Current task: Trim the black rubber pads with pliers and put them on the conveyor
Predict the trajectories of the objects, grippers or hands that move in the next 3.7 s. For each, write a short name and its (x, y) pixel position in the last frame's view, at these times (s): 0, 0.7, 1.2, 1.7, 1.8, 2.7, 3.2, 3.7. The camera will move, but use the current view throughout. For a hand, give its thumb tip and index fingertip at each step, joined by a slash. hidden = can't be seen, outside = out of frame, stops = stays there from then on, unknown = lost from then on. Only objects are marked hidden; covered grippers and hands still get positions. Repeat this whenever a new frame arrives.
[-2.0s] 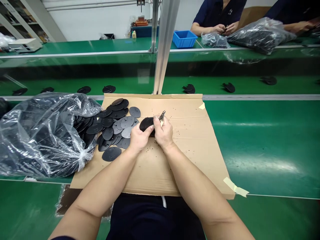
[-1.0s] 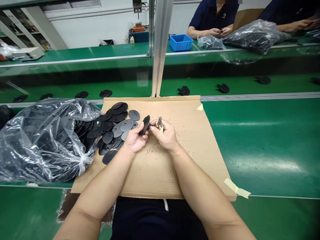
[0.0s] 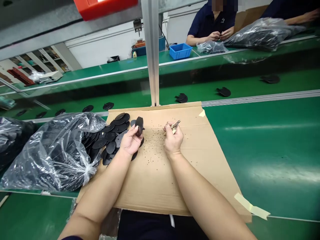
pliers with cream handles: (174, 127) (179, 128) (181, 127) (175, 125) (173, 125) (147, 140) (149, 139) (152, 139)
black rubber pad: (139, 126) (128, 104) stops
black rubber pad: (182, 98) (182, 98) (181, 97) (159, 120) (148, 131) (130, 138) (130, 137) (135, 134)
left hand: (139, 127)/(138, 123) (166, 109)/(172, 106) (182, 101)/(182, 98) (160, 116)/(157, 113) (148, 125)/(145, 122) (130, 129)/(133, 126) (132, 129)/(134, 127) (138, 133)/(134, 126)
right hand: (167, 125)/(167, 124) (174, 124)/(173, 124) (176, 122)/(175, 124) unknown

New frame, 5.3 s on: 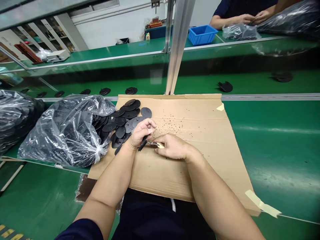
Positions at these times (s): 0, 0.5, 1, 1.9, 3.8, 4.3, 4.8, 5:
pliers with cream handles: hidden (158, 145) (158, 146) (158, 147) hidden (172, 123) (177, 119) (174, 120)
black rubber pad: (143, 143) (144, 143) (144, 143) (145, 143) hidden (154, 124) (160, 129) (160, 129)

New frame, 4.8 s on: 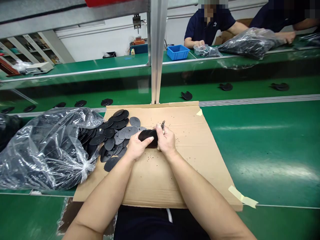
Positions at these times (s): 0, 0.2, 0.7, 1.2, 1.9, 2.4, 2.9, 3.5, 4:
pliers with cream handles: (163, 127) (161, 128) (162, 127) (161, 129) (160, 128) (162, 124) (165, 128) (157, 135) (158, 132)
black rubber pad: (149, 137) (149, 138) (147, 136) (141, 137) (142, 137) (148, 135) (143, 132) stops
left hand: (153, 138)/(151, 133) (154, 138)/(152, 134) (153, 136)/(149, 131) (154, 136)/(147, 133) (154, 137)/(149, 134) (155, 136)/(151, 131) (145, 130)/(143, 126) (143, 134)/(141, 130) (145, 130)/(145, 127)
right hand: (157, 125)/(155, 130) (155, 126)/(155, 133) (157, 125)/(158, 135) (156, 125)/(158, 135) (155, 124)/(157, 134) (158, 122)/(155, 131) (160, 123)/(156, 125) (147, 137)/(147, 132) (149, 134)/(147, 130)

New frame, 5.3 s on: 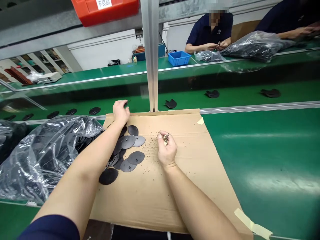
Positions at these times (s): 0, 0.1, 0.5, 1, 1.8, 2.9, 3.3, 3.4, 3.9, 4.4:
pliers with cream handles: (166, 139) (167, 139) (177, 138) (171, 137) (146, 145) (147, 146) (147, 145) (147, 145) (155, 141) (145, 150)
black rubber pad: (170, 104) (170, 104) (171, 103) (172, 105) (125, 142) (126, 142) (126, 142) (126, 142) (133, 140) (128, 144)
left hand: (130, 109)/(130, 103) (140, 111)/(141, 105) (176, 108)/(172, 102) (167, 102)/(166, 103) (131, 136)/(130, 132) (131, 136)/(130, 132) (132, 136)/(131, 133) (132, 136)/(131, 133) (137, 139)/(131, 131) (133, 133)/(134, 135)
right hand: (160, 135)/(160, 133) (161, 134)/(161, 133) (172, 132)/(170, 131) (162, 131)/(171, 128) (142, 148)/(144, 136) (144, 147)/(144, 137) (149, 148)/(145, 138) (150, 148)/(146, 138) (146, 145)/(148, 136) (144, 154)/(141, 143)

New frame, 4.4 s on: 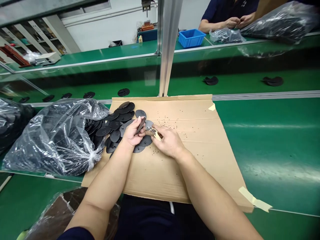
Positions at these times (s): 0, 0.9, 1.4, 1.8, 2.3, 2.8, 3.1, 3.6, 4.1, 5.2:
pliers with cream handles: (155, 133) (153, 136) (148, 144) (156, 136) (169, 126) (166, 126) (168, 126) (168, 123) (168, 122) (165, 133)
black rubber pad: (141, 125) (144, 128) (139, 118) (138, 118) (144, 120) (149, 125) (152, 128) stops
flat black oval piece: (146, 141) (146, 141) (143, 141) (150, 139) (158, 132) (157, 127) (157, 128) (157, 129) (157, 130) (153, 129)
left hand: (143, 116)/(144, 118) (146, 118)/(147, 120) (138, 116)/(135, 114) (141, 120)/(136, 117) (149, 122)/(148, 117) (156, 128)/(153, 121) (157, 129)/(156, 125) (157, 129)/(157, 124) (161, 130)/(158, 126) (153, 125)/(157, 124)
right hand: (154, 137)/(151, 126) (155, 139)/(152, 135) (150, 144)/(146, 142) (155, 139)/(151, 138) (159, 131)/(161, 128) (158, 129)/(161, 128) (159, 130)/(161, 128) (159, 125)/(158, 122) (160, 121)/(165, 131) (158, 131)/(154, 128)

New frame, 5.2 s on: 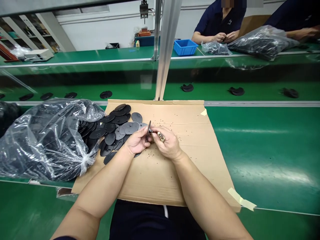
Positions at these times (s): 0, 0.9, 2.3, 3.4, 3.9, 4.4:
pliers with cream handles: (161, 136) (159, 136) (176, 127) (183, 125) (179, 126) (179, 126)
black rubber pad: (149, 131) (149, 133) (155, 134) (141, 97) (141, 94) (141, 91)
flat black oval piece: (149, 131) (150, 134) (157, 135) (141, 97) (141, 94) (142, 91)
left hand: (149, 128)/(153, 127) (150, 130)/(154, 133) (149, 137)/(162, 133) (137, 105)/(139, 104) unknown
right hand: (154, 134)/(150, 131) (151, 135)/(150, 133) (167, 126)/(167, 122) (174, 122)/(174, 120) (171, 123)/(172, 121) (171, 122)/(171, 121)

